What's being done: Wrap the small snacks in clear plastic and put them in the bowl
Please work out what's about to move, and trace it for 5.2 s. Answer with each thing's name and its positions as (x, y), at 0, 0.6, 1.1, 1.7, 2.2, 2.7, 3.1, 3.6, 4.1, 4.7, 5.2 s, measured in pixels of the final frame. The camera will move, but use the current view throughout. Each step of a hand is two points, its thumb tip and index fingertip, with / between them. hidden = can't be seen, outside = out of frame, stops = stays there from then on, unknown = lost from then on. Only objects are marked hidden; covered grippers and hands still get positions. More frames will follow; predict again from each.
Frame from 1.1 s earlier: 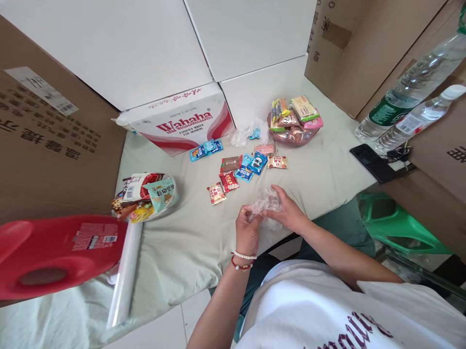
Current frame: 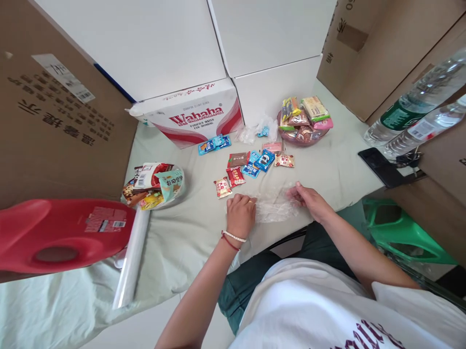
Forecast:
clear plastic wrap sheet: (274, 205) (266, 204) (248, 207) (258, 205) (256, 203) (254, 200) (262, 208) (262, 205) (263, 212) (259, 216) (261, 216)
dark blue snack packet: (264, 160) (264, 160) (264, 160) (264, 160) (264, 160) (264, 160) (264, 160) (264, 160) (264, 160) (267, 159) (291, 148)
left hand: (255, 205)/(259, 202) (252, 220)/(257, 217) (215, 216)/(224, 212) (241, 226)/(240, 203) (236, 227)/(238, 207) (228, 215)/(238, 209) (220, 215)/(228, 201) (243, 211)/(243, 199) (241, 228)/(232, 208) (244, 235)/(234, 214) unknown
right hand: (294, 184)/(287, 196) (265, 195)/(265, 197) (267, 189)/(269, 191) (277, 186)/(279, 189) (266, 217)/(259, 203) (265, 216)/(266, 217) (246, 245)/(241, 237) (248, 240)/(238, 235) (280, 176)/(269, 170) (270, 166)/(268, 162) (287, 149)/(290, 146)

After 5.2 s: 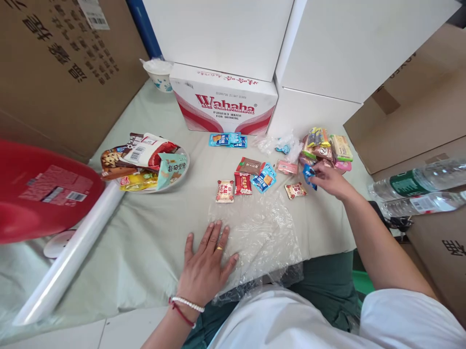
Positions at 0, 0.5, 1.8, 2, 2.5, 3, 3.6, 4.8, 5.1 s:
clear plastic wrap sheet: (259, 238) (260, 238) (256, 247) (252, 247) (254, 231) (258, 224) (235, 225) (250, 222) (251, 216)
dark blue snack packet: (309, 176) (307, 192) (255, 226) (255, 226) (255, 226) (255, 226) (246, 223) (253, 218) (252, 213)
cream and red snack packet: (295, 191) (299, 193) (245, 236) (245, 236) (245, 236) (245, 236) hidden hidden (239, 223)
right hand: (307, 177)/(309, 174) (306, 200)/(304, 190) (281, 285)/(271, 260) (285, 264)/(274, 261) (279, 217)/(279, 223) unknown

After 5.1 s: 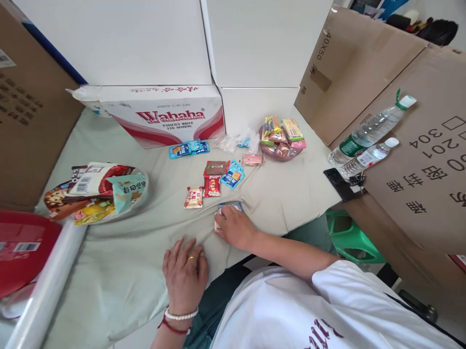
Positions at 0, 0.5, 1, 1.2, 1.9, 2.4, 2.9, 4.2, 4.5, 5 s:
clear plastic wrap sheet: (227, 212) (281, 138) (274, 145) (273, 145) hidden hidden hidden hidden hidden hidden
dark blue snack packet: (229, 209) (282, 138) hidden hidden hidden hidden hidden hidden hidden hidden
cream and red snack packet: (219, 223) (281, 141) (274, 147) (274, 147) hidden hidden hidden hidden hidden hidden
clear plastic wrap sheet: hidden hidden hidden hidden (247, 139) (243, 211) (239, 218) (232, 233) (230, 228) (242, 226)
left hand: (201, 254)/(204, 248) (202, 252)/(205, 245) (202, 254)/(205, 244) (202, 254)/(206, 245) (202, 254)/(205, 246) (210, 221)/(225, 215) (223, 229)/(216, 222) (214, 245)/(198, 224) (213, 251)/(196, 230) (209, 237)/(213, 230)
right hand: (216, 231)/(217, 222) (285, 134)/(282, 134) (276, 140)/(272, 140) (274, 141)/(274, 142) (254, 147)/(252, 149) (241, 205)/(244, 204) (258, 195)/(257, 200) (226, 216)/(219, 208) (238, 183)/(234, 179) (217, 274)/(204, 265)

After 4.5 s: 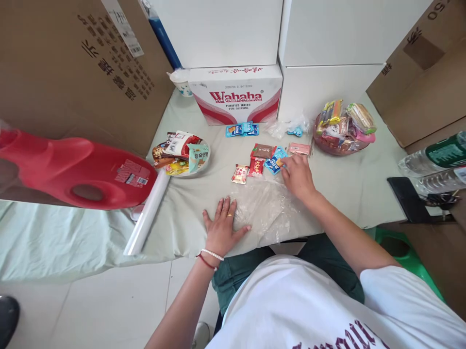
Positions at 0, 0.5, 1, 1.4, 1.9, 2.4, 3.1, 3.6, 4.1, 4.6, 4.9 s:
clear plastic wrap sheet: (266, 208) (277, 210) (275, 211) (273, 205) (272, 215) stops
pair of light blue snack packets: (275, 160) (275, 160) (275, 160) (275, 160) (276, 160) (284, 159) (287, 171) (259, 209) (266, 204) (262, 213) (268, 210)
left hand: (247, 223)/(237, 201) (248, 210)/(252, 205) (272, 227)/(275, 215) (244, 206)/(245, 197) (237, 212)/(240, 195) (238, 217)/(238, 202) stops
right hand: (282, 168)/(278, 164) (247, 243)/(239, 231) (246, 239)/(231, 230) (258, 252)/(244, 239) (280, 163)/(277, 146) (286, 163)/(288, 159) (288, 178)/(286, 174) (264, 221)/(260, 201) (268, 204)/(263, 190) (265, 221)/(259, 203) (271, 215)/(266, 204)

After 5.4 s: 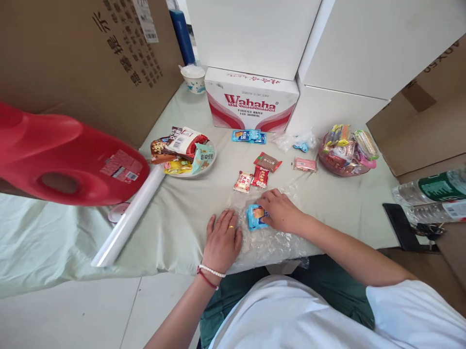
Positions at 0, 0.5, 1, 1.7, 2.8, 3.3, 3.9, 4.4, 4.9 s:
clear plastic wrap sheet: (271, 231) (267, 226) (269, 234) (272, 224) (261, 220) (261, 213) (254, 215) (255, 215) (275, 219)
light blue snack packet: (240, 136) (238, 136) (255, 213) (255, 211) (268, 216) (268, 216) (261, 217) (259, 216) (266, 215)
left hand: (238, 228)/(241, 215) (238, 228)/(241, 214) (238, 228)/(240, 215) (236, 227)/(238, 213) (230, 220)/(232, 221) (235, 238)/(244, 227) (252, 225)/(261, 216) (239, 209)/(231, 209) (271, 236)/(275, 220)
right hand: (263, 216)/(258, 206) (242, 139)/(239, 139) (262, 202)/(263, 210) (249, 228)/(248, 217) (283, 215)/(279, 219) (271, 193)/(270, 182) (267, 220)/(257, 216) (265, 229)/(253, 222) (289, 223)/(286, 216)

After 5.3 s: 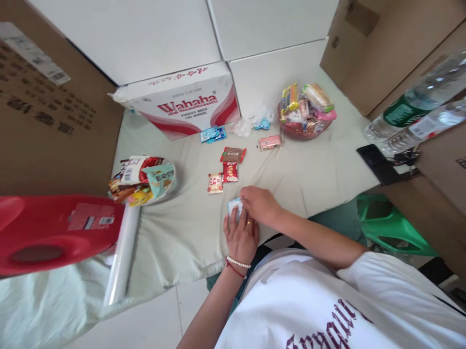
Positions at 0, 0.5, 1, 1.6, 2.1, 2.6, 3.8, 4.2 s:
clear plastic wrap sheet: (237, 207) (234, 209) (274, 181) (299, 122) (304, 118) (298, 113) (338, 82) (338, 82)
pair of light blue snack packets: (236, 207) (234, 209) (273, 181) (299, 122) (304, 118) (298, 113) (338, 82) (338, 82)
light blue snack packet: (236, 207) (233, 210) (271, 182) hidden hidden hidden hidden hidden
pink bowl of snacks: (305, 112) (305, 112) (305, 112) (305, 112) (305, 112) (301, 106) (332, 82) (325, 63)
left hand: (253, 224)/(255, 211) (214, 242)/(215, 234) (224, 231)/(226, 225) stops
right hand: (244, 201)/(242, 202) (224, 231)/(229, 208) (275, 178)/(270, 176) (300, 105)/(294, 106) (303, 102)/(298, 106) (299, 108)/(293, 110) (330, 104)/(329, 101) (314, 84)/(309, 81)

